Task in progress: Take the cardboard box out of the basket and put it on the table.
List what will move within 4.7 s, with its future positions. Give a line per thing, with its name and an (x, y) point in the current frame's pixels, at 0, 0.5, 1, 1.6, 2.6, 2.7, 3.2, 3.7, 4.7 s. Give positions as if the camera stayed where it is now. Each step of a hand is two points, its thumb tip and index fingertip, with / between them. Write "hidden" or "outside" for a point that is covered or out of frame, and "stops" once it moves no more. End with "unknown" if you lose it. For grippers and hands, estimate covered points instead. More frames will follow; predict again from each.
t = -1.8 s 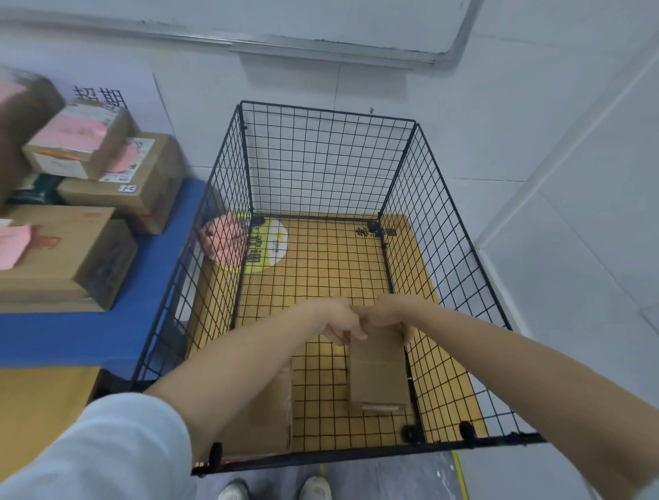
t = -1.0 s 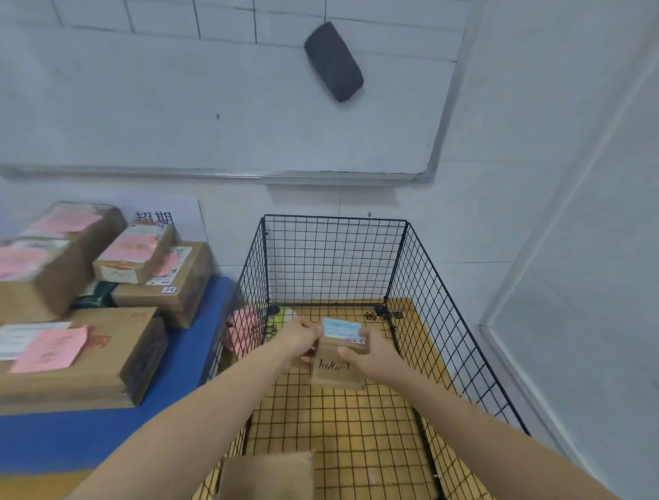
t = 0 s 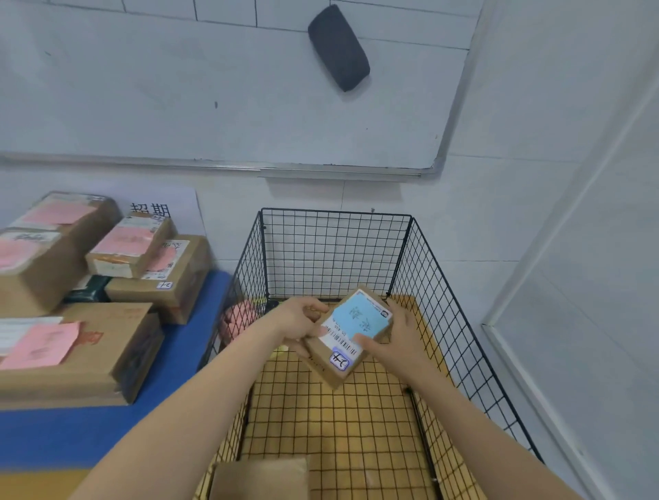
cardboard box with blue note: (348, 335) (347, 338) (336, 337) (342, 334) (342, 305) (341, 294) (310, 248) (186, 206) (4, 189)
left hand: (323, 333)/(329, 312) (320, 327)/(300, 312) (314, 316)/(303, 282) (335, 325)/(321, 282) (334, 316)/(327, 288) (334, 300)/(325, 272) (299, 240)/(290, 216) (164, 199)/(162, 176) outside
right hand: (354, 337)/(385, 296) (355, 344)/(393, 305) (349, 351)/(362, 333) (354, 341)/(363, 325) (342, 350)/(362, 298) (353, 335)/(372, 279) (338, 295)/(358, 229) (223, 240)/(245, 169) outside/(17, 169)

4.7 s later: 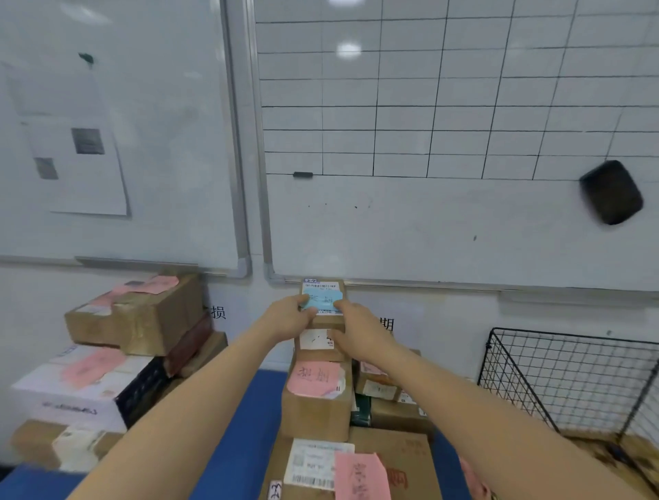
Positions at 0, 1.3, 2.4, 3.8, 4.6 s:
left hand: (313, 305)/(304, 292) outside/(624, 409) outside outside outside/(644, 475)
right hand: (330, 327)/(334, 298) outside/(642, 426) outside outside outside

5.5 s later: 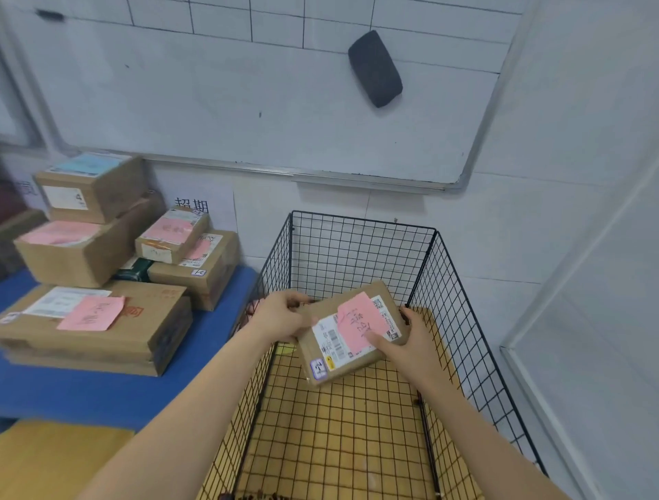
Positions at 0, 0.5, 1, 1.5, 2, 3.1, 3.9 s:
cardboard box with pink note: (348, 332) (335, 315) (345, 325) (341, 326) (338, 324) (314, 225) (157, 241)
left hand: (314, 320)/(309, 299) (315, 303)/(297, 274) (319, 301)/(304, 273) (331, 311)/(306, 279) (332, 330)/(323, 298) (297, 210)/(285, 186) (83, 223)/(96, 200)
right hand: (363, 336)/(396, 305) (366, 336)/(378, 338) (372, 326)/(378, 314) (374, 328)/(369, 333) (367, 333)/(372, 332) (346, 305)/(380, 220) (82, 256)/(122, 217)

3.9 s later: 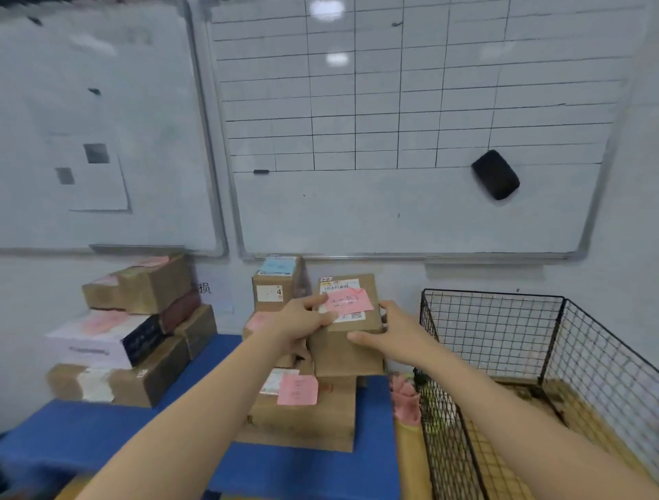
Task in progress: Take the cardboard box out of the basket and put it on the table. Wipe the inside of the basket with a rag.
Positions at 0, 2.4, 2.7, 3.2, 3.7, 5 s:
cardboard box with pink note: (346, 324) (304, 345) stops
pink rag: (405, 399) (396, 385) (401, 409) (391, 365) (441, 305) (429, 323)
left hand: (337, 312)/(328, 294) (372, 302)/(378, 279) (374, 302)/(378, 279) (368, 295)/(371, 276) (392, 283)/(399, 272) (440, 303)/(435, 287)
right hand: (352, 337)/(361, 305) (384, 353)/(387, 354) (391, 393)/(392, 376) (391, 357)/(393, 340) (439, 300)/(442, 287) (417, 320)/(425, 304)

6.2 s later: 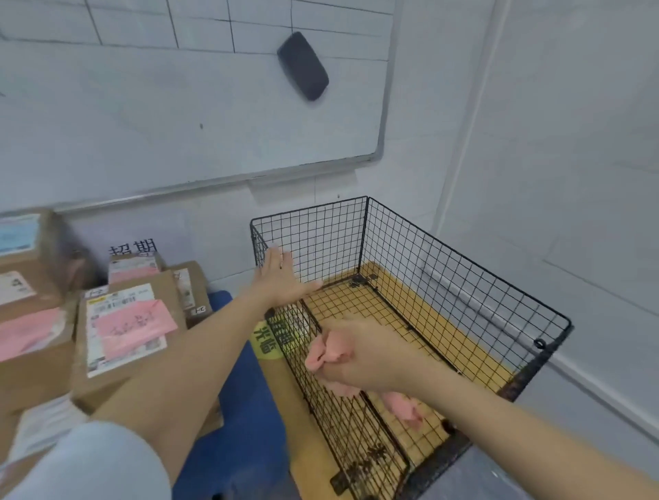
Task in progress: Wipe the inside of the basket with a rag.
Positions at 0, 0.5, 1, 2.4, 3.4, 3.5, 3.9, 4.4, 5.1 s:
pink rag: (332, 358) (363, 413) (467, 423) (550, 361) (513, 293) (512, 291) (479, 274) (471, 268) (438, 246)
left hand: (322, 282)/(286, 249) (362, 324)/(301, 284) (366, 338)/(306, 288) (430, 318)/(384, 305) (434, 313)/(402, 286) (400, 309)/(370, 281) (323, 292)/(285, 261) (304, 282)/(269, 253) (300, 271)/(261, 242)
right hand: (313, 371)/(325, 356) (351, 428)/(353, 401) (467, 452)/(464, 426) (564, 385)/(538, 369) (509, 310)/(506, 290) (507, 310)/(507, 290) (474, 288)/(471, 272) (463, 275)/(465, 258) (434, 248)/(430, 230)

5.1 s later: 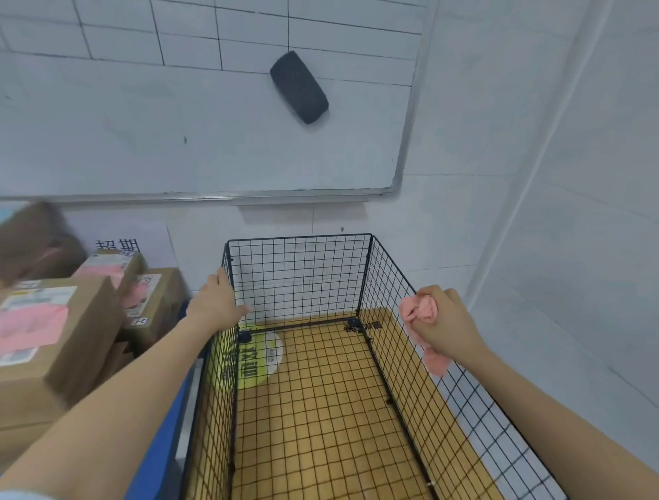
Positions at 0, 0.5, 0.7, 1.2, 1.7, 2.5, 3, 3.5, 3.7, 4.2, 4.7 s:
pink rag: (420, 314) (394, 274) (384, 261) (370, 241) (363, 241) (333, 238) (256, 243) (255, 245) (257, 247) (245, 247) (321, 250)
left hand: (250, 303)/(219, 263) (254, 278)/(222, 246) (253, 268)/(222, 241) (240, 265)/(223, 239) (249, 266)/(225, 238) (242, 274)/(223, 238) (240, 274)/(223, 238) (240, 256)/(224, 239) (245, 246)/(225, 239) (226, 227)/(232, 238) (230, 229)/(225, 234)
right hand: (414, 317)/(416, 292) (390, 274)/(392, 259) (381, 258)/(384, 249) (368, 233)/(369, 234) (357, 240)/(360, 232) (329, 231)/(325, 230) (247, 240)/(247, 233) (249, 251)/(247, 238) (253, 253)/(252, 238) (242, 267)/(240, 249) (312, 244)/(325, 239)

